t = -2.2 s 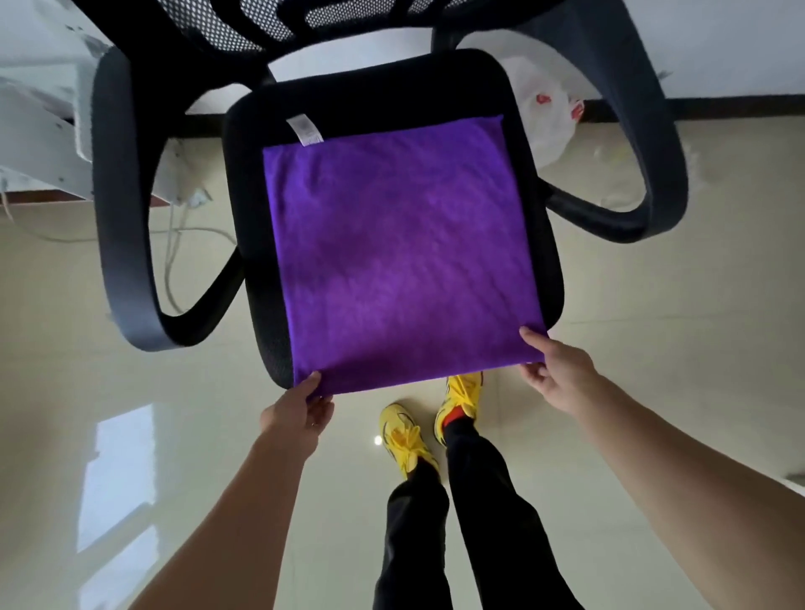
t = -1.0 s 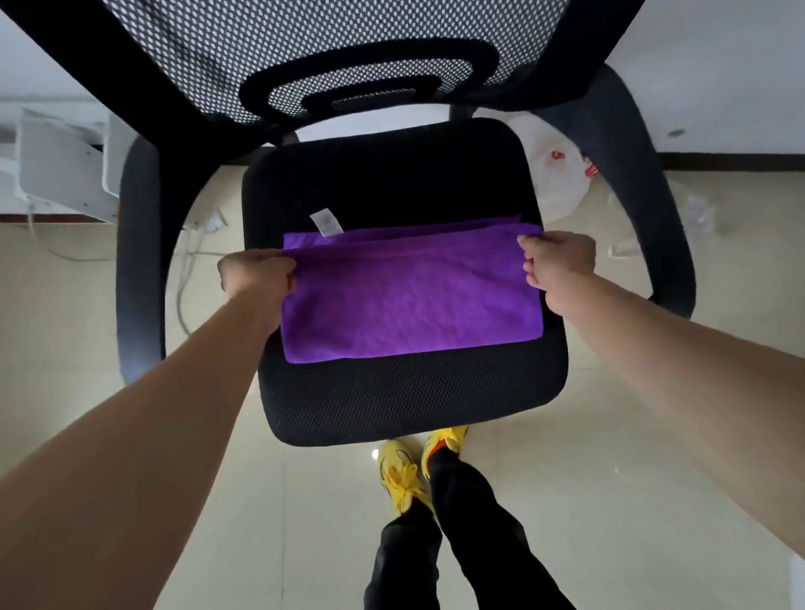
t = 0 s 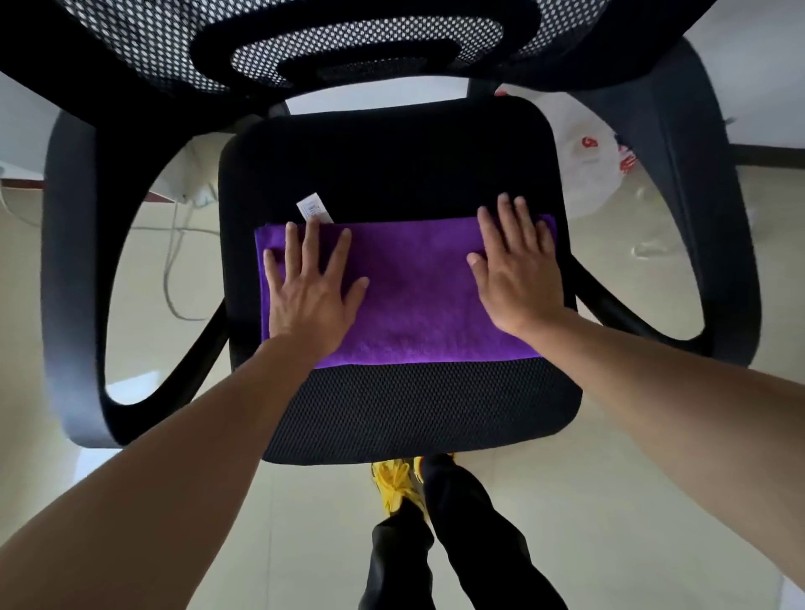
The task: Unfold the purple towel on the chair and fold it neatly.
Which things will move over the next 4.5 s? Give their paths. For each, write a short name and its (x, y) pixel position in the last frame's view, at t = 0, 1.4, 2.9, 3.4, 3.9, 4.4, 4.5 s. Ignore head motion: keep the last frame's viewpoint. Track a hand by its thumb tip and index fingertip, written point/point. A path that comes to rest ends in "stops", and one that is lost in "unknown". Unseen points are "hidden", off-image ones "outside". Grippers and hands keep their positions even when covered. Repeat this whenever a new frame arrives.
purple towel: (407, 292) (413, 291) (347, 294) (347, 294) (339, 294) (410, 309) (408, 305)
left hand: (362, 281)/(342, 234) (315, 316)/(307, 270) (313, 275)/(293, 229) (318, 266)/(282, 217) (293, 314)/(269, 281) (382, 319)/(397, 275) (384, 315)/(391, 264)
right hand: (474, 255)/(487, 211) (496, 264)/(505, 237) (361, 280)/(372, 232) (370, 351)/(386, 289) (361, 275)/(396, 273) (440, 299)/(452, 295) (431, 306)/(452, 291)

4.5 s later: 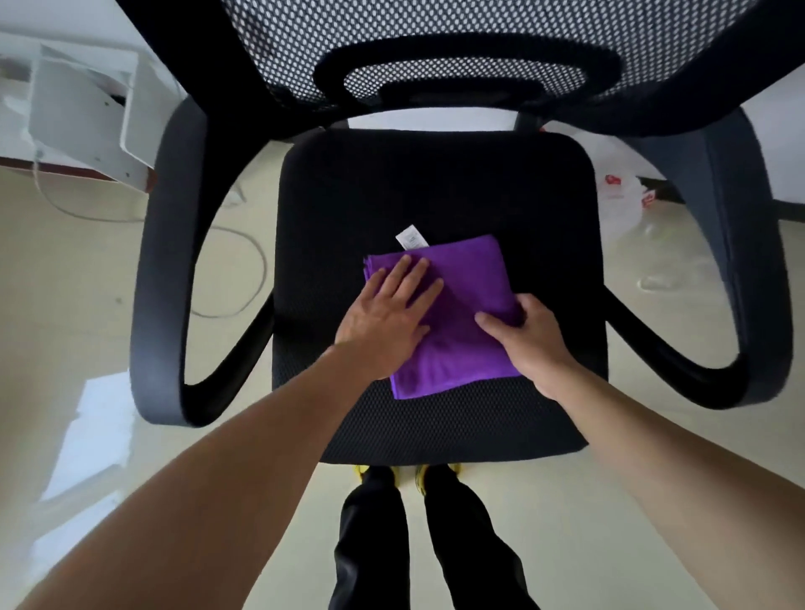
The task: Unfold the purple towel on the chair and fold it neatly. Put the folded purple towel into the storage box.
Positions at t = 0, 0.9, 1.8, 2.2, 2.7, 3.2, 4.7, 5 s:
purple towel: (447, 316) (408, 330) (404, 363) (576, 492) outside hidden outside outside
left hand: (429, 323)/(439, 275) (367, 283)/(383, 252) (356, 330)/(383, 305) (514, 472)/(524, 443) outside unknown
right hand: (473, 318)/(491, 306) (399, 406)/(396, 376) (419, 412)/(444, 390) (644, 576)/(673, 530) outside unknown

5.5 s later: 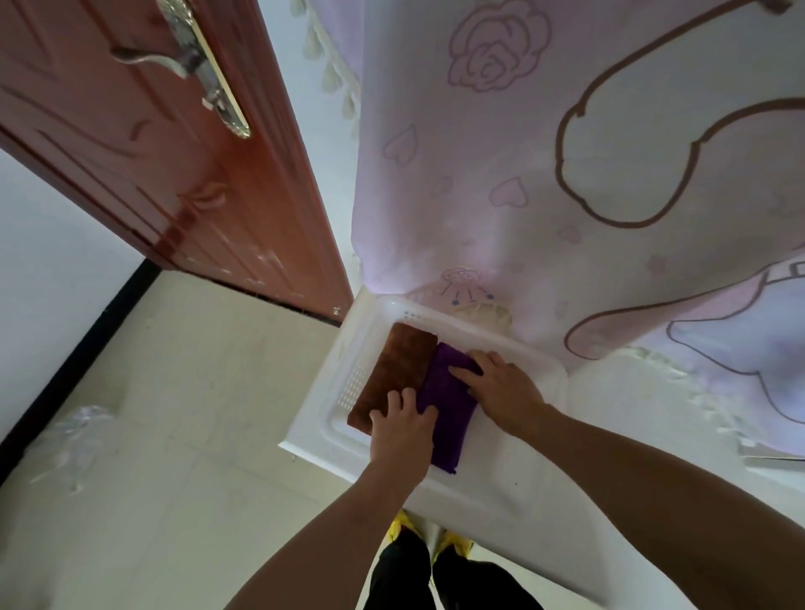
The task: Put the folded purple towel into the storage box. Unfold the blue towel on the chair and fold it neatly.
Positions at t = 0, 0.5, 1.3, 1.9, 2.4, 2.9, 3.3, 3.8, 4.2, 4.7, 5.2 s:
purple towel: (448, 406) (442, 423) hidden hidden hidden hidden hidden hidden hidden hidden hidden
left hand: (430, 438)/(431, 405) (360, 419)/(358, 403) outside unknown
right hand: (471, 386)/(451, 362) (450, 376)/(447, 371) outside unknown

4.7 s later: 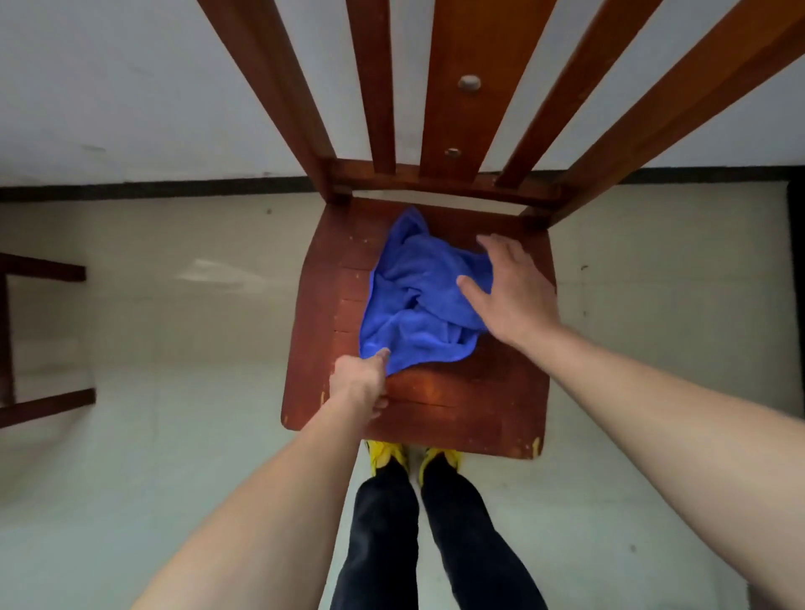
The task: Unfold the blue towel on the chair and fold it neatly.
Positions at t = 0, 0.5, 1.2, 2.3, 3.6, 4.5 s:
blue towel: (424, 296) (484, 329) (424, 396) (427, 335) (425, 320) (432, 324)
left hand: (388, 351)/(377, 376) (369, 341)/(344, 344) (369, 365)/(356, 366) (342, 334)/(347, 324) (334, 259)/(349, 235) (372, 355)/(358, 362)
right hand: (463, 277)/(480, 238) (516, 367)/(522, 364) (459, 425)/(459, 410) (519, 298)/(525, 283) (551, 240)/(551, 245) (474, 345)/(468, 343)

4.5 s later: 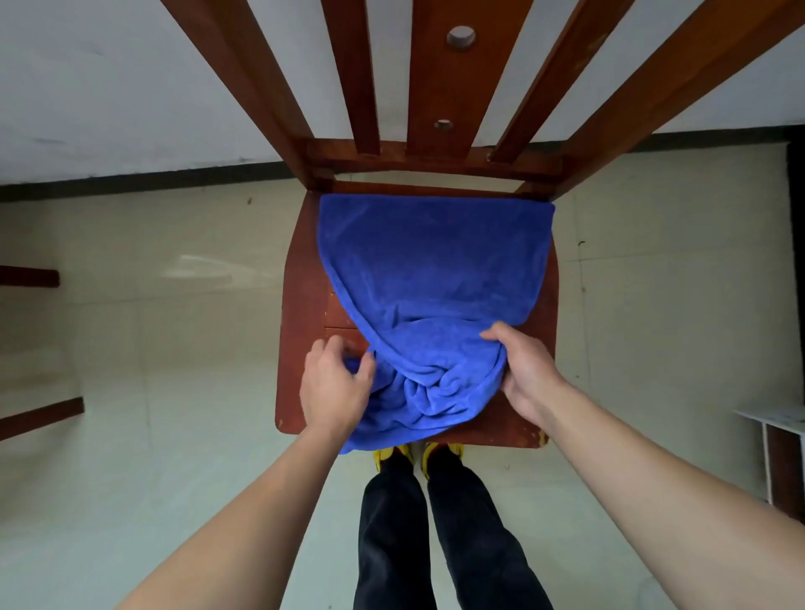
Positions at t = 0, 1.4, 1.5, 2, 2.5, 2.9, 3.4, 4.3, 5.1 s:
blue towel: (429, 314) (436, 322) (435, 325) (434, 340) (412, 408) (399, 456) (389, 505) (394, 592) (408, 372)
left hand: (367, 351)/(353, 359) (345, 418)/(332, 431) (340, 426)/(326, 442) (326, 461)/(335, 471) (307, 520)/(305, 536) (289, 563)/(289, 577) outside outside (277, 411)/(294, 395)
right hand: (476, 336)/(469, 332) (484, 323)/(469, 314) (477, 355)/(468, 344) (457, 462)/(464, 468) (465, 508)/(456, 501) (430, 599)/(435, 571) outside outside (500, 444)/(496, 429)

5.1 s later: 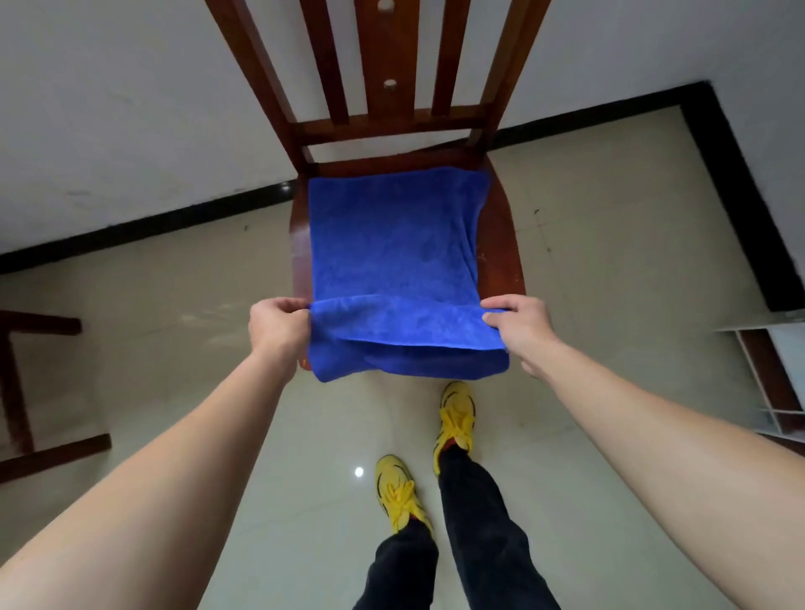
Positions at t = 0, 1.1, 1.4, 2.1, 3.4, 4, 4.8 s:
blue towel: (400, 277) (407, 273) (428, 264) (420, 259) (422, 264) (428, 323) (445, 412)
left hand: (301, 319)/(312, 305) (462, 209)/(472, 199) (475, 183)/(480, 176) (416, 218)/(414, 200) (332, 318)/(323, 326) (303, 473)/(292, 461) (295, 594)/(292, 593)
right hand: (486, 320)/(479, 306) (462, 297)/(487, 298) (499, 296)/(502, 294) (484, 263)/(487, 247) (477, 337)/(478, 340) (581, 404)/(590, 398) (666, 578)/(659, 580)

